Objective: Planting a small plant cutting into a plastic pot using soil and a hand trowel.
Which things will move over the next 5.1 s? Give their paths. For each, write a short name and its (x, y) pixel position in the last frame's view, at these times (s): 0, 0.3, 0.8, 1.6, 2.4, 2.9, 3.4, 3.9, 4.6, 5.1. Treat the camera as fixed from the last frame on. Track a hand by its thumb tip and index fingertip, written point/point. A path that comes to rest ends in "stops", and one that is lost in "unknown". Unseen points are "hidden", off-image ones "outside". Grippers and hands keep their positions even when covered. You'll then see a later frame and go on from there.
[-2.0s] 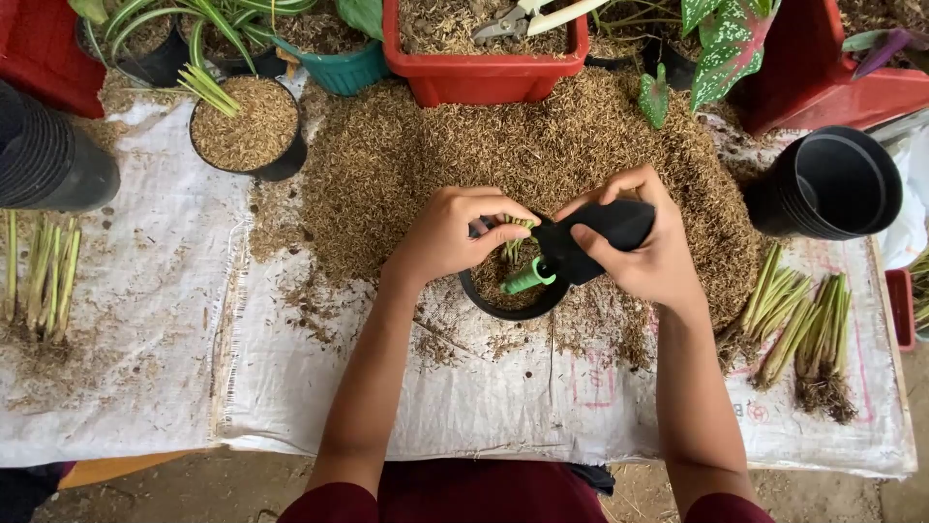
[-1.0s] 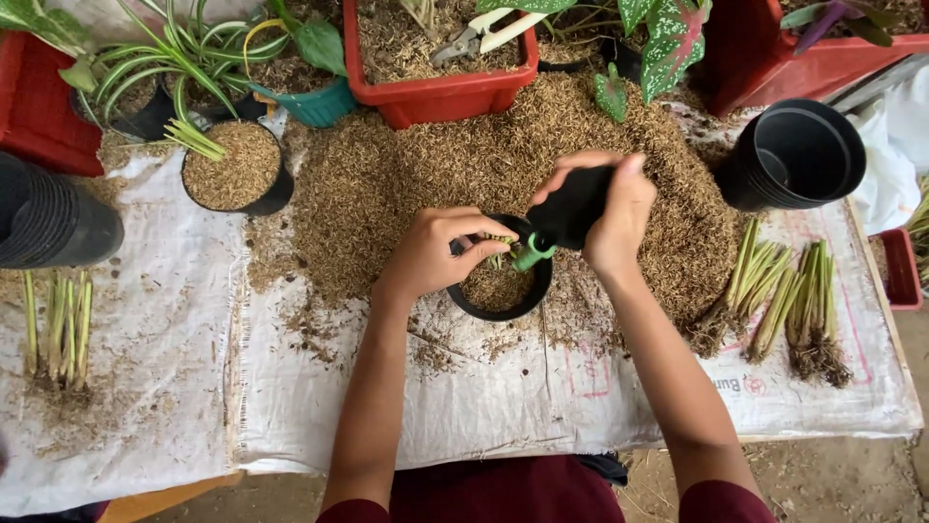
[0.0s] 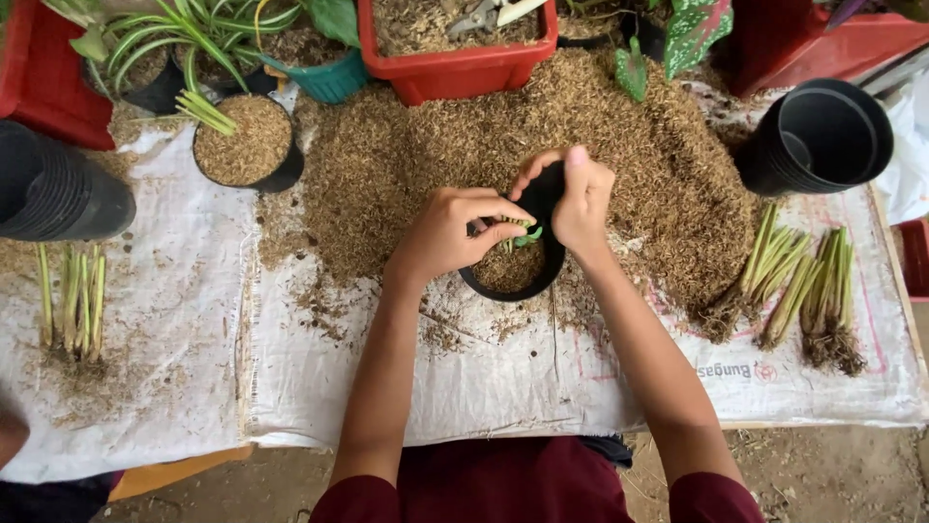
black hand trowel with green handle: (540, 203) (544, 206) (546, 210) (551, 223) (549, 208) (540, 211) (553, 194) (530, 192) (547, 186) (565, 188)
left hand: (527, 233)/(528, 223) (530, 233)/(528, 221) (521, 230)/(525, 218) (541, 232)/(541, 223) (530, 230)/(532, 221) (515, 234)/(526, 227) (520, 239)/(528, 233) (525, 239)/(535, 232) (521, 284)/(513, 229) (517, 247)/(513, 238)
right hand: (576, 145)/(525, 181) (573, 154)/(524, 187) (599, 156)/(540, 185) (584, 189)/(533, 206) (590, 163)/(528, 185) (580, 177)/(517, 175) (600, 128)/(540, 168) (553, 137)/(512, 179) (593, 125)/(533, 164) (620, 127)/(560, 162)

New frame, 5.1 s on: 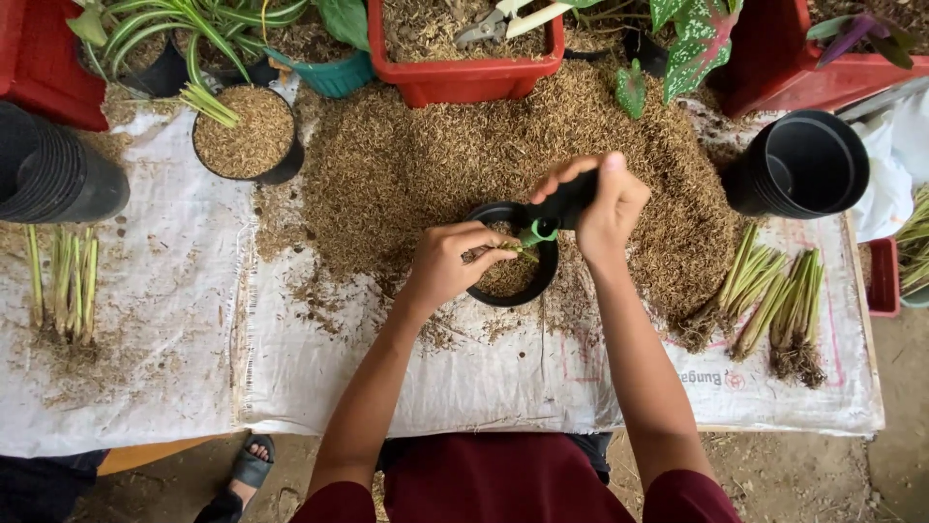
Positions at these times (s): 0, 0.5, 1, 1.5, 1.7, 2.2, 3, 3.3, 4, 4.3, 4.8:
black hand trowel with green handle: (562, 206) (554, 219) (559, 218) (528, 203) (512, 201) (517, 187) (527, 195) (527, 202) (550, 212) (539, 220) (551, 198)
left hand: (511, 256)/(508, 247) (503, 249)/(494, 243) (506, 252)/(498, 244) (522, 257)/(523, 238) (525, 258)/(528, 244) (523, 252)/(525, 239) (521, 256)/(526, 238) (520, 279)/(498, 196) (484, 220)/(497, 207) (489, 265)/(508, 219) (516, 309)/(524, 237)
right hand: (618, 153)/(559, 180) (613, 169)/(553, 193) (616, 169)/(557, 191) (562, 148)/(515, 180) (538, 149)/(494, 182) (545, 132)/(501, 173) (568, 137)/(518, 172) (565, 152)/(518, 178) (594, 162)/(535, 186) (577, 179)/(528, 200) (616, 149)/(550, 173)

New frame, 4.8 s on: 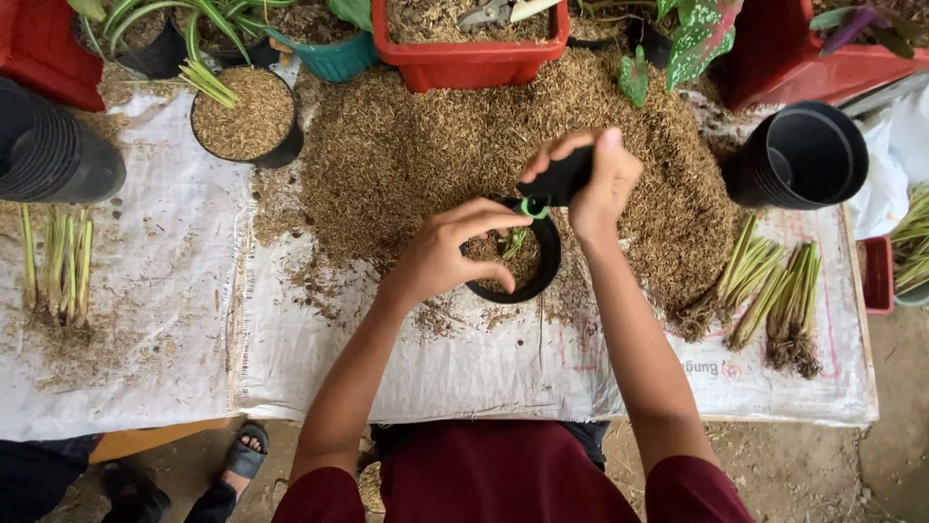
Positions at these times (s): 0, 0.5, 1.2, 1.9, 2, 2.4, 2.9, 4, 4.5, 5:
black hand trowel with green handle: (555, 182) (539, 190) (540, 201) (524, 195) (533, 190) (545, 192) (580, 198) (516, 193) (535, 205) (533, 195)
small green plant cutting: (515, 240) (522, 244) (521, 241) (520, 245) (520, 247) (521, 241) (521, 241) (541, 266) (536, 259) (534, 254)
left hand: (517, 293)/(526, 221) (527, 254)/(528, 244) (520, 251)/(523, 246) (520, 252)/(523, 242) (522, 253)/(527, 243) (504, 272)/(478, 192) (473, 234)/(484, 208) (545, 276)/(554, 261) (539, 265)/(548, 254) (535, 259)/(545, 250)
right hand: (620, 133)/(554, 158) (595, 131)/(533, 164) (579, 147)/(529, 180) (559, 138)/(511, 171) (578, 132)/(521, 165) (591, 141)/(537, 172) (649, 145)/(582, 167) (554, 132)/(502, 175) (568, 143)/(516, 189) (581, 139)/(523, 174)

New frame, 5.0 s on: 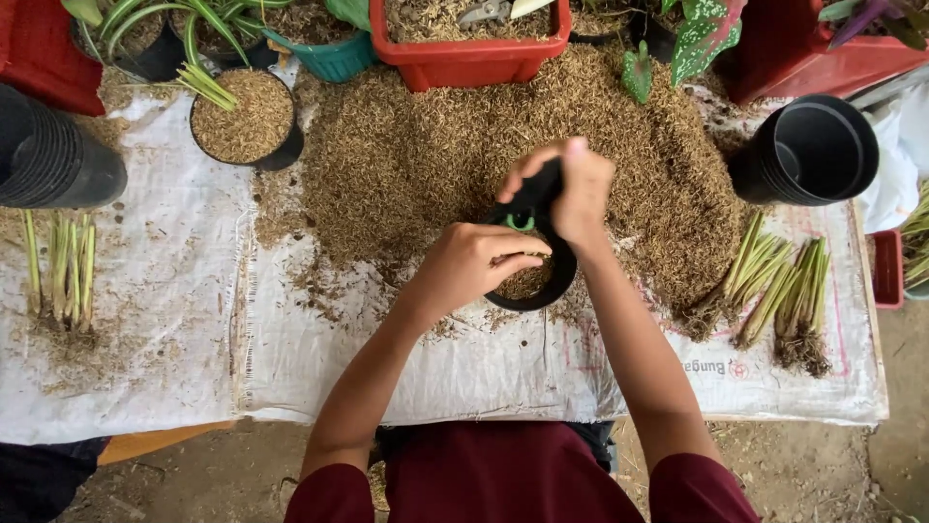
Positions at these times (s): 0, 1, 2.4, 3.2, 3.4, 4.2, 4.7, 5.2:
black hand trowel with green handle: (534, 196) (571, 192) (595, 225) (611, 261) (587, 241) (568, 202) (590, 192) (573, 211)
small green plant cutting: (536, 257) (506, 213) stops
small black plastic pot: (525, 261) (525, 261) (520, 255) (509, 254) (499, 249) (499, 243) stops
left hand: (537, 261)/(547, 252) (534, 272)/(544, 226) (472, 233)/(472, 207) (463, 254)/(469, 225) (454, 245)/(457, 213) (456, 247)/(461, 213) (458, 257)/(453, 212) (465, 259)/(458, 212)
right hand: (583, 139)/(525, 175) (633, 141)/(569, 167) (618, 247)/(598, 235) (634, 280)/(616, 266) (605, 257)/(593, 248) (583, 211)/(594, 199) (614, 198)/(623, 187) (595, 221)/(608, 213)

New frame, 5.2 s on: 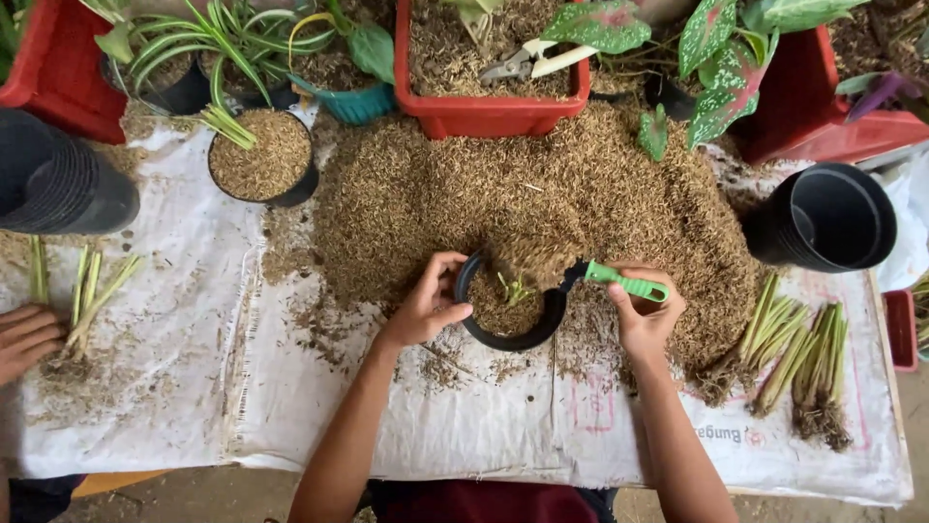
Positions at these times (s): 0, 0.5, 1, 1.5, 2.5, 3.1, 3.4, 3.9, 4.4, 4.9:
black hand trowel with green handle: (584, 270) (640, 269) (629, 259) (593, 249) (597, 266) (640, 238) (641, 249) (585, 274) (590, 275) (560, 313)
left hand: (472, 314)/(467, 265) (469, 317)/(463, 270) (465, 294)/(466, 263) (465, 294)/(458, 260) (471, 305)/(463, 268) (472, 302)/(463, 269) (502, 309)/(497, 265) (518, 318)/(526, 289) (526, 304)/(526, 284) (522, 293)/(520, 278)
right hand: (606, 281)/(619, 274) (678, 257)/(679, 259) (651, 254)/(658, 255) (611, 260)/(619, 252) (632, 278)/(641, 267) (661, 270)/(657, 266) (594, 301)/(610, 252) (580, 265)/(588, 257) (592, 256)/(597, 234) (566, 300)/(582, 291)

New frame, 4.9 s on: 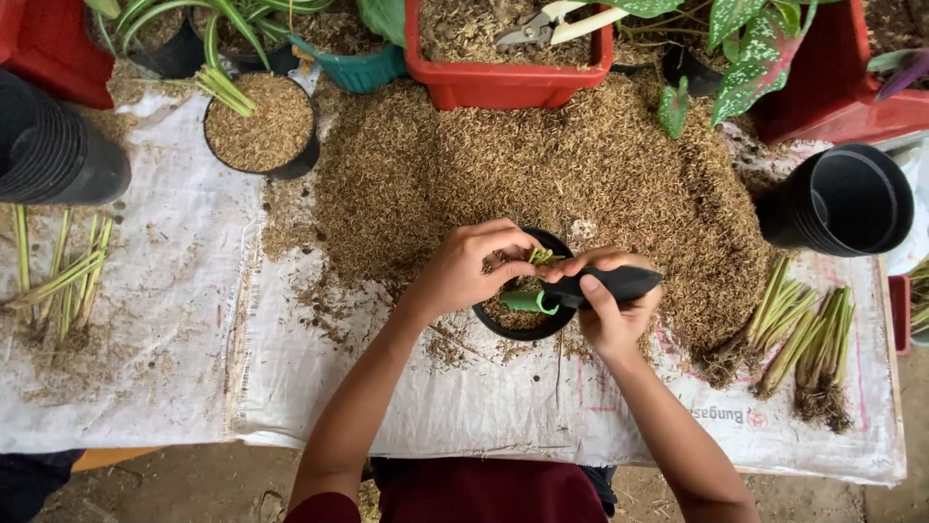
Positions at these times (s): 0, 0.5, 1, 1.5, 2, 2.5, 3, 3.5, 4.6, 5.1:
black hand trowel with green handle: (576, 291) (635, 279) (589, 240) (581, 245) (592, 250) (613, 259) (601, 240) (584, 233) (605, 238) (581, 240)
small green plant cutting: (540, 257) (544, 272) (549, 283) (542, 271) (539, 274) (545, 274) (538, 279) stops
left hand: (536, 269)/(534, 254) (540, 294)/(549, 263) (548, 294)/(540, 273) (542, 290)/(535, 269) (543, 291)/(537, 267) (543, 290)/(537, 269) (537, 294)/(532, 272) (489, 256)/(494, 226) (496, 233)/(500, 227) (492, 231)/(493, 223)
right hand: (582, 277)/(600, 268) (666, 261)/(693, 259) (597, 210)/(586, 206) (617, 207)/(585, 212) (621, 213)/(595, 219) (657, 220)/(625, 225) (704, 203)/(610, 201) (670, 191)/(586, 199) (695, 206)/(609, 209) (657, 202)/(581, 211)

